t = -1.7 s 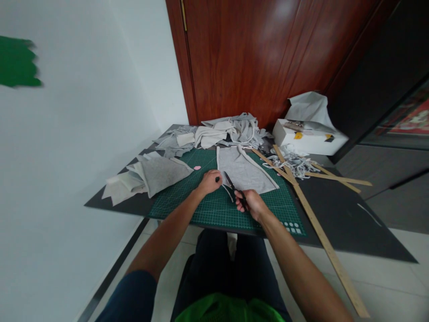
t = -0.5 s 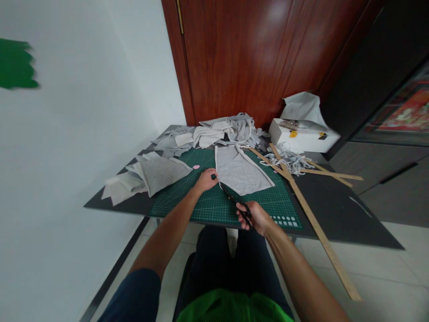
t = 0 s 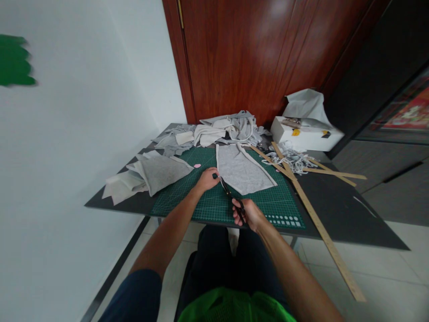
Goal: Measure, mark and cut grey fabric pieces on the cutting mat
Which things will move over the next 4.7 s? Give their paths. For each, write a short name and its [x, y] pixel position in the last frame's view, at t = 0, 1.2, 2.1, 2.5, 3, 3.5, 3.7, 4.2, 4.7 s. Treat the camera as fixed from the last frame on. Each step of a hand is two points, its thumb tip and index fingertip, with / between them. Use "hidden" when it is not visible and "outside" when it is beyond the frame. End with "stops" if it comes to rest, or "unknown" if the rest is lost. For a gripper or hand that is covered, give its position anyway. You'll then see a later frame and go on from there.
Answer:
black scissors: [232, 198] [230, 197] [229, 196] [230, 196] [229, 195] [227, 193] stops
left hand: [218, 178]/[220, 177] [217, 178]/[220, 177] [218, 175]/[219, 177] [219, 172]/[221, 170] [215, 172]/[219, 171] [214, 172]/[218, 172] [214, 172]/[218, 171] [214, 173]/[220, 169] [215, 168]/[217, 170]
right hand: [231, 199]/[233, 209] [229, 201]/[231, 208] [229, 202]/[230, 207] [230, 202]/[231, 207] [230, 198]/[230, 205] [227, 196]/[227, 203] stops

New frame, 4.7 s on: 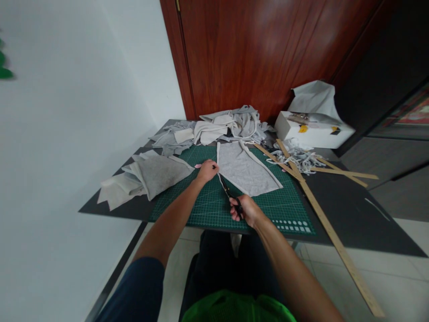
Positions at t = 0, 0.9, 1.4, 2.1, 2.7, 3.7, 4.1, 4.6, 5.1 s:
black scissors: [230, 194] [227, 190] [225, 187] [224, 185] [251, 167] [267, 177] [236, 190] [235, 193] [228, 189]
grey fabric piece with white edges: [245, 168] [244, 169] [244, 168] [245, 169] [244, 166] [250, 174] stops
thin white fabric strip: [223, 184] [221, 182] [220, 180] [219, 180] [225, 189] [231, 188] [228, 186] [224, 183] [222, 183]
right hand: [230, 201]/[231, 205] [226, 195]/[226, 199] [224, 192]/[224, 197] [223, 188]/[223, 193] [246, 176]/[247, 179] [262, 186]/[260, 190] [237, 196]/[239, 202] [234, 198]/[234, 206] [227, 194]/[227, 200]

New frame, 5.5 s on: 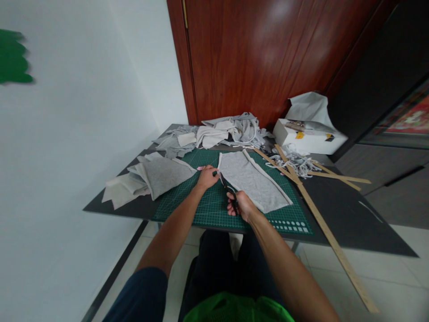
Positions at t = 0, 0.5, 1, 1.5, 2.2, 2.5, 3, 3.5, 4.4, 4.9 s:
black scissors: [229, 189] [228, 187] [227, 185] [248, 177] [259, 184] [259, 183] [254, 182] [236, 191] [232, 189] [230, 187]
thin white fabric strip: [223, 184] [223, 184] [222, 184] [231, 191] [236, 193] [236, 193] [235, 195] [227, 191] [229, 194] [231, 195]
left hand: [217, 175]/[220, 172] [217, 174]/[219, 172] [217, 174]/[219, 172] [217, 175]/[219, 172] [228, 170]/[229, 170] [229, 172]/[232, 173] [217, 171]/[220, 170] stops
right hand: [228, 195]/[228, 200] [227, 194]/[227, 198] [226, 193]/[227, 196] [245, 181]/[244, 186] [255, 187]/[254, 192] [255, 186]/[254, 192] [251, 189]/[251, 194] [237, 196]/[237, 204] [229, 193]/[230, 198] [228, 191]/[228, 195]

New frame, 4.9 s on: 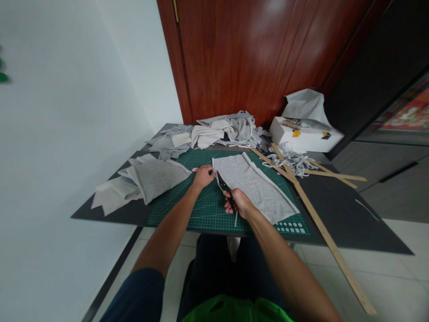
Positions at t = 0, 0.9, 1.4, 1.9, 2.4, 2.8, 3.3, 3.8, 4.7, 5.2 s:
black scissors: [227, 189] [223, 185] [223, 184] [223, 183] [222, 182] [220, 179] [220, 178] [219, 176] [218, 172] [235, 172]
thin white fabric strip: [227, 196] [233, 204] [234, 206] [234, 207] [234, 204] [235, 204] [235, 203] [235, 202] [230, 197] [227, 194]
right hand: [224, 193]/[224, 198] [221, 188]/[221, 192] [220, 188]/[221, 191] [222, 189]/[222, 192] [222, 186]/[222, 190] [220, 184]/[220, 188] [220, 183]/[219, 186] [219, 179]/[218, 183] [217, 177]/[216, 179] [237, 185]/[238, 185]

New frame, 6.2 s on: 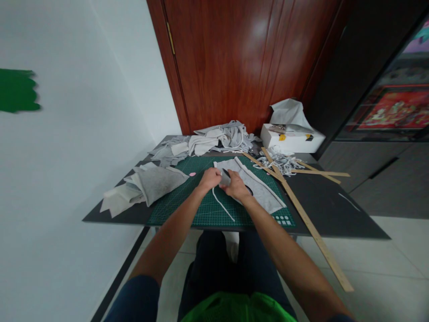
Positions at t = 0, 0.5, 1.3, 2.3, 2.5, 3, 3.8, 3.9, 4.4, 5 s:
black scissors: [244, 187] [244, 187] [244, 187] [244, 187] [244, 187] [233, 178] stops
grey fabric piece with white edges: [246, 183] [246, 183] [246, 183] [244, 186] [245, 186] [235, 175] [228, 177] stops
thin white fabric strip: [217, 199] [223, 194] [226, 176] [253, 162] [253, 161] stops
left hand: [217, 177]/[221, 177] [226, 174]/[227, 174] [221, 175]/[222, 175] [231, 181]/[236, 172] [234, 185]/[239, 178] [230, 180]/[228, 173] [218, 175]/[219, 177] [217, 175]/[219, 176] [220, 179]/[218, 176] [221, 179]/[218, 175]

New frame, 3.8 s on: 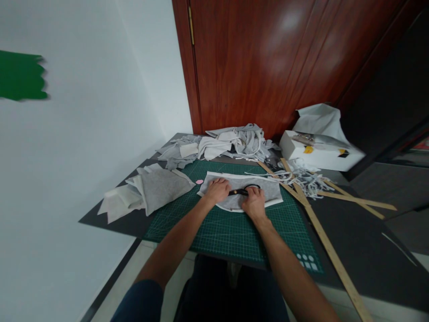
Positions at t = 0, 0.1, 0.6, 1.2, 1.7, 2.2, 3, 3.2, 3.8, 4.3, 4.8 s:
black scissors: [243, 191] [242, 191] [245, 188] [244, 188] [245, 190] [241, 188] [231, 185] [232, 189] [235, 189] [248, 182] [252, 182]
grey fabric piece with white edges: [241, 191] [241, 191] [240, 191] [240, 191] [241, 192] [241, 192] [241, 192] [241, 192] [241, 192] [236, 193] [234, 182]
left hand: [228, 186]/[229, 188] [227, 186]/[229, 187] [230, 191]/[228, 186] [231, 192]/[228, 186] [230, 195]/[231, 193] [230, 190]/[228, 186] [231, 183]/[231, 184] [230, 183]/[229, 185] [231, 184]/[232, 184] [238, 201]/[236, 189] [241, 185]/[231, 176]
right hand: [247, 199]/[244, 190] [248, 199]/[244, 190] [250, 199]/[246, 187] [250, 199]/[246, 187] [250, 199]/[249, 189] [253, 196]/[249, 189] [235, 193]/[233, 193] [242, 186]/[235, 194] [237, 199]/[234, 190] [246, 189]/[249, 181] [249, 187]/[251, 180]

